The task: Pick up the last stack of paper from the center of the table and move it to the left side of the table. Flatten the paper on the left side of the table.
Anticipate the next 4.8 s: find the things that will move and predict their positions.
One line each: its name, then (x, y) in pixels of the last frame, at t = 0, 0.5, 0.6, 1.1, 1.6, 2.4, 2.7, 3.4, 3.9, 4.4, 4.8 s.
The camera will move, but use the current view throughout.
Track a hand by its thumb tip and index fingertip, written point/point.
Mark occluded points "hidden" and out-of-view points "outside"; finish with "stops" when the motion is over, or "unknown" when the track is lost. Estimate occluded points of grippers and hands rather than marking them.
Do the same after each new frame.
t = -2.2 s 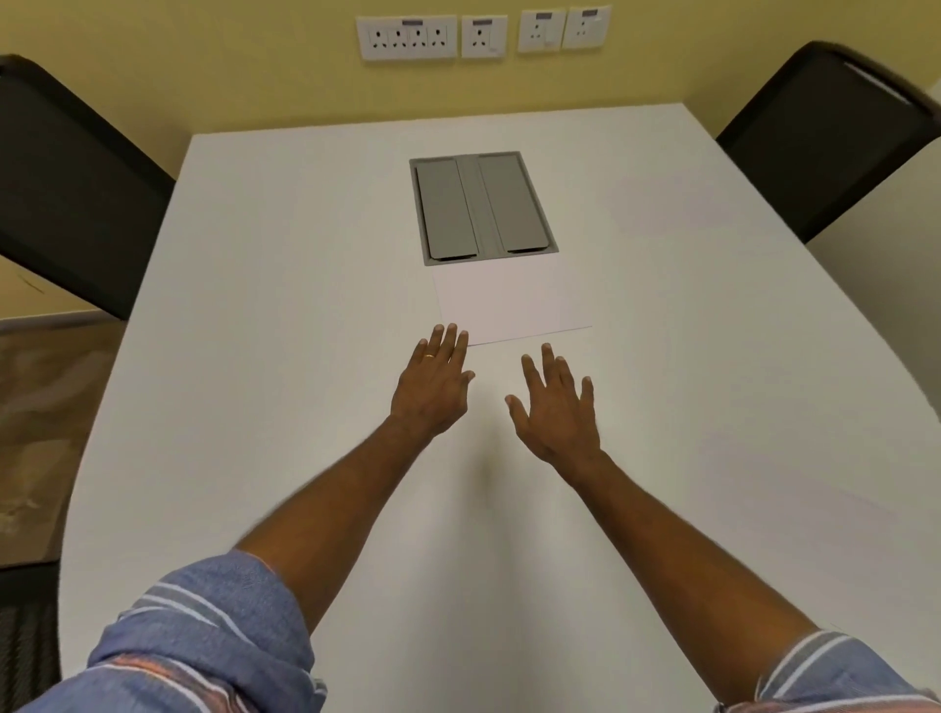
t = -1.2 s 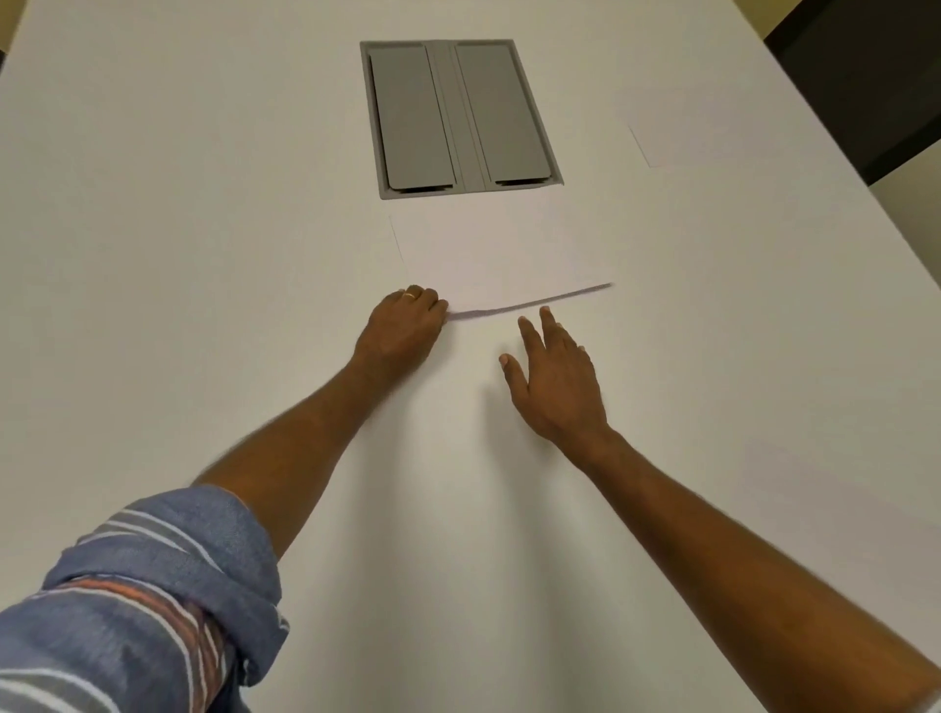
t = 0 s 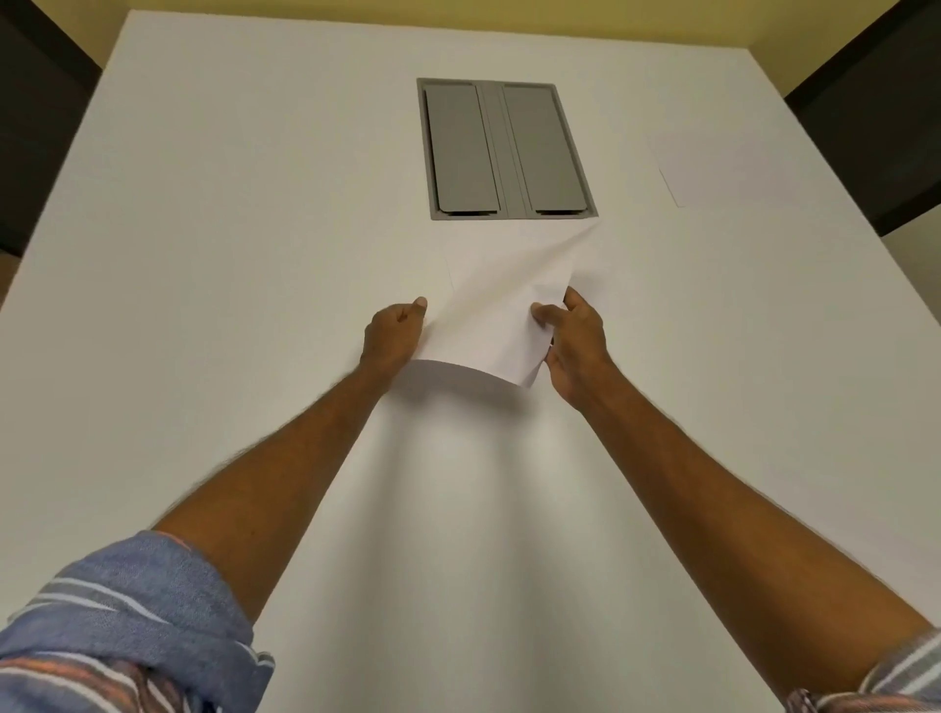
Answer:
white paper stack: (497, 304) (441, 347) (403, 379) (268, 510) (275, 534) (286, 556) (289, 570) (298, 558) (302, 552) (301, 552) (307, 547)
left hand: (423, 300)/(423, 324) (366, 349)/(366, 346) (325, 373)/(326, 365) (180, 495)/(187, 472) (193, 517)/(192, 458) (195, 635)/(211, 554) (189, 647)/(214, 563) (193, 638)/(225, 557) (194, 636)/(225, 557) (195, 632)/(223, 569) (179, 699)/(218, 583)
right hand: (535, 315)/(534, 288) (483, 413)/(488, 381) (431, 465)/(444, 437) (219, 637)/(321, 572) (186, 660)/(232, 583) outside/(231, 628) outside/(219, 650) outside/(231, 641) outside/(231, 638) outside/(229, 639) outside/(250, 635)

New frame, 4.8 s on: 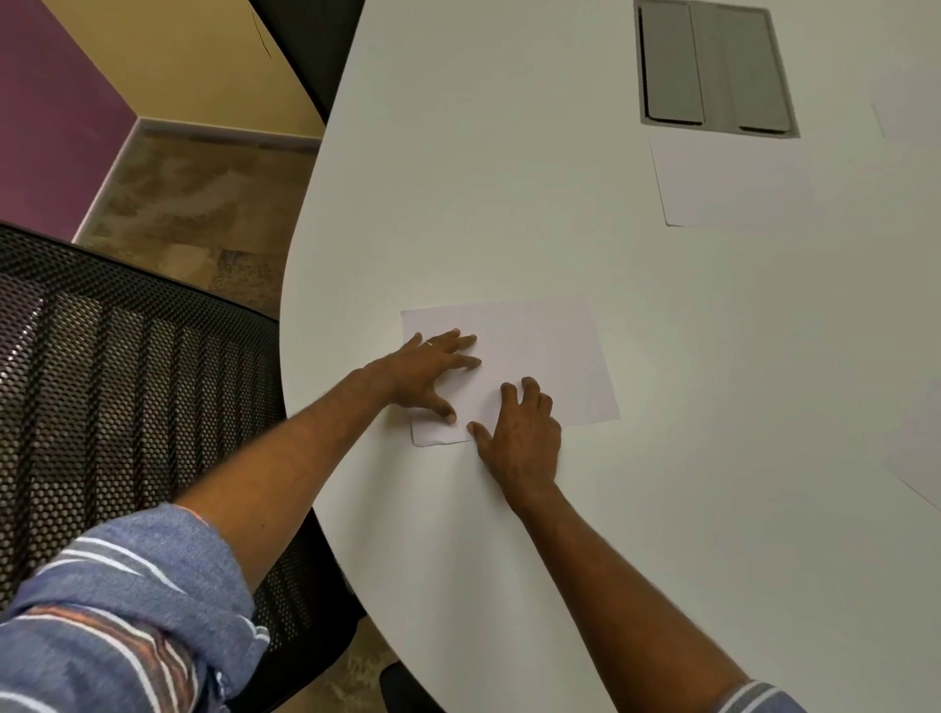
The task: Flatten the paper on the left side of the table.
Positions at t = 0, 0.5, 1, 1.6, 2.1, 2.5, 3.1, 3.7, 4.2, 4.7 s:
left hand: (457, 418)/(475, 358) (456, 415)/(484, 354) (465, 372)/(473, 304) (411, 396)/(416, 298) (78, 342)/(60, 164) outside outside outside outside outside
right hand: (475, 419)/(510, 386) (481, 412)/(514, 377) (498, 407)/(541, 355) (482, 456)/(535, 365) (264, 427)/(367, 272) outside outside outside outside outside

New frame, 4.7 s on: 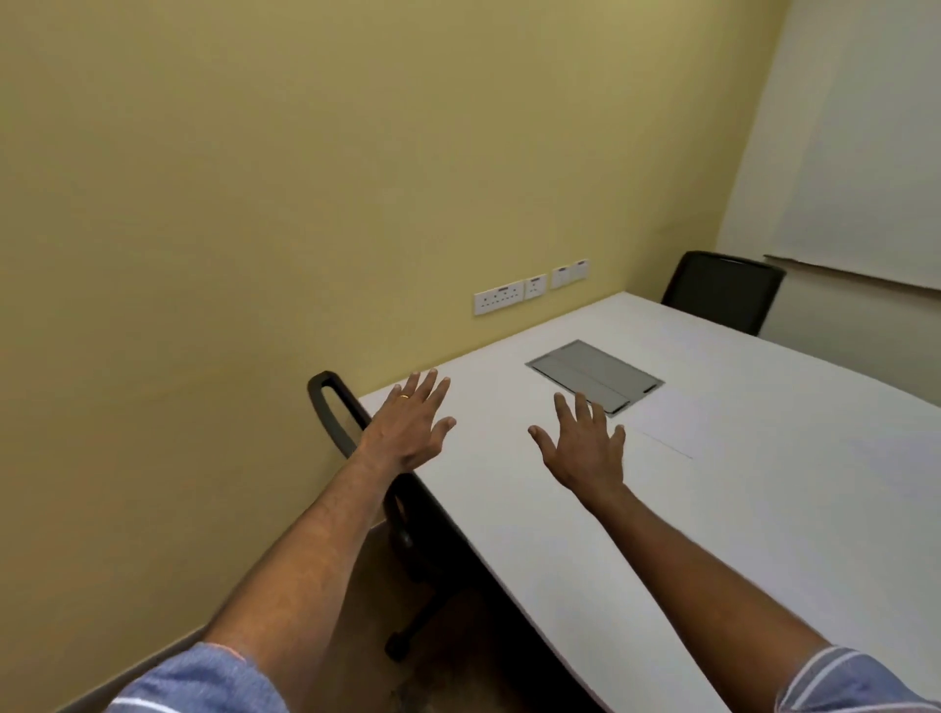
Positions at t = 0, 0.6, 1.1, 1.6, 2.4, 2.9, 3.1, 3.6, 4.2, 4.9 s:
white paper stack: (679, 426) (679, 426) (679, 426) (679, 426) (679, 426) (679, 426) (679, 426) (683, 423) (681, 416) (650, 408)
left hand: (451, 415)/(444, 373) (532, 373)/(535, 344) (588, 372)/(593, 350) (619, 368)/(626, 351) (644, 402)/(643, 396) (647, 418)/(644, 416) (645, 423)/(644, 421) (650, 420)/(641, 426) (651, 416)/(642, 419) (613, 395)/(613, 394)
right hand: (536, 428)/(563, 397) (609, 396)/(636, 379) (651, 400)/(679, 390) (665, 395)/(693, 390) (680, 422)/(701, 419) (693, 438)/(722, 450) (694, 441)/(716, 453) (684, 437)/(707, 445) (692, 417)/(700, 421) (656, 421)/(667, 427)

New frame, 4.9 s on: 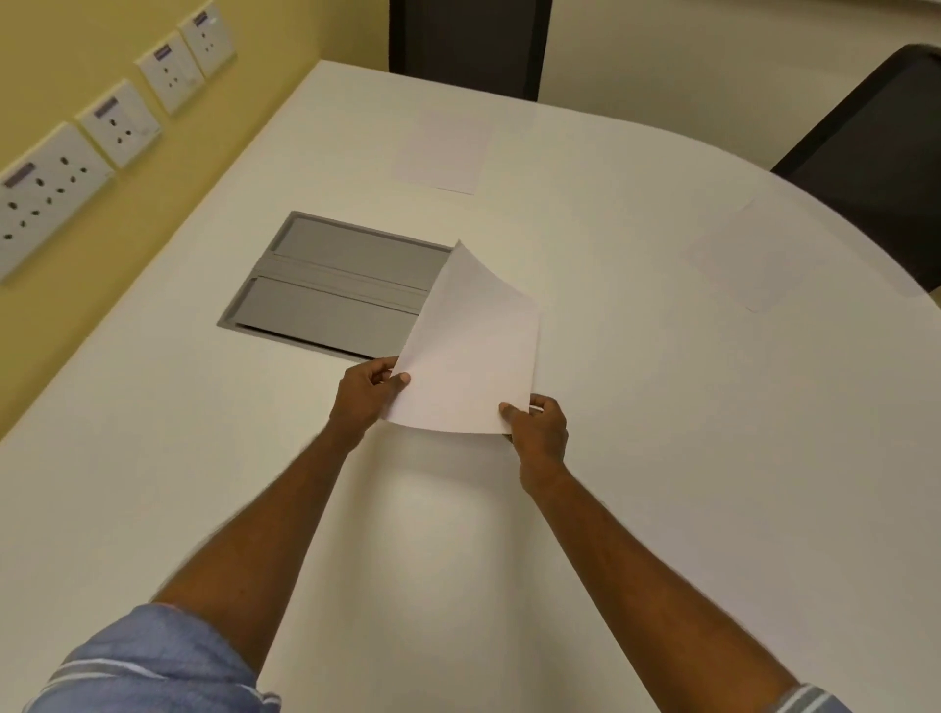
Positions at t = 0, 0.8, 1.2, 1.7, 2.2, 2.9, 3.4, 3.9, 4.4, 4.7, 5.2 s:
white paper stack: (468, 350) (290, 527) (261, 545) (239, 541) (245, 540) (260, 554) (256, 554) (256, 554) (249, 556) (247, 556) (226, 577)
left hand: (407, 380)/(405, 368) (207, 578)/(207, 543) (178, 604)/(179, 564) (173, 600)/(152, 543) (191, 603)/(191, 561) (190, 618)/(197, 559) (189, 616)/(196, 555) (191, 616)/(199, 558) (197, 630)/(202, 562) (195, 630)/(203, 562) (160, 595)/(164, 546)
right hand: (503, 406)/(520, 401) (298, 613)/(335, 602) (259, 643)/(299, 635) (241, 667)/(290, 569) (246, 653)/(259, 608) (246, 654)/(243, 601) (248, 652)/(243, 599) (248, 654)/(246, 600) (249, 654)/(251, 587) (252, 656)/(252, 591) (235, 626)/(241, 570)

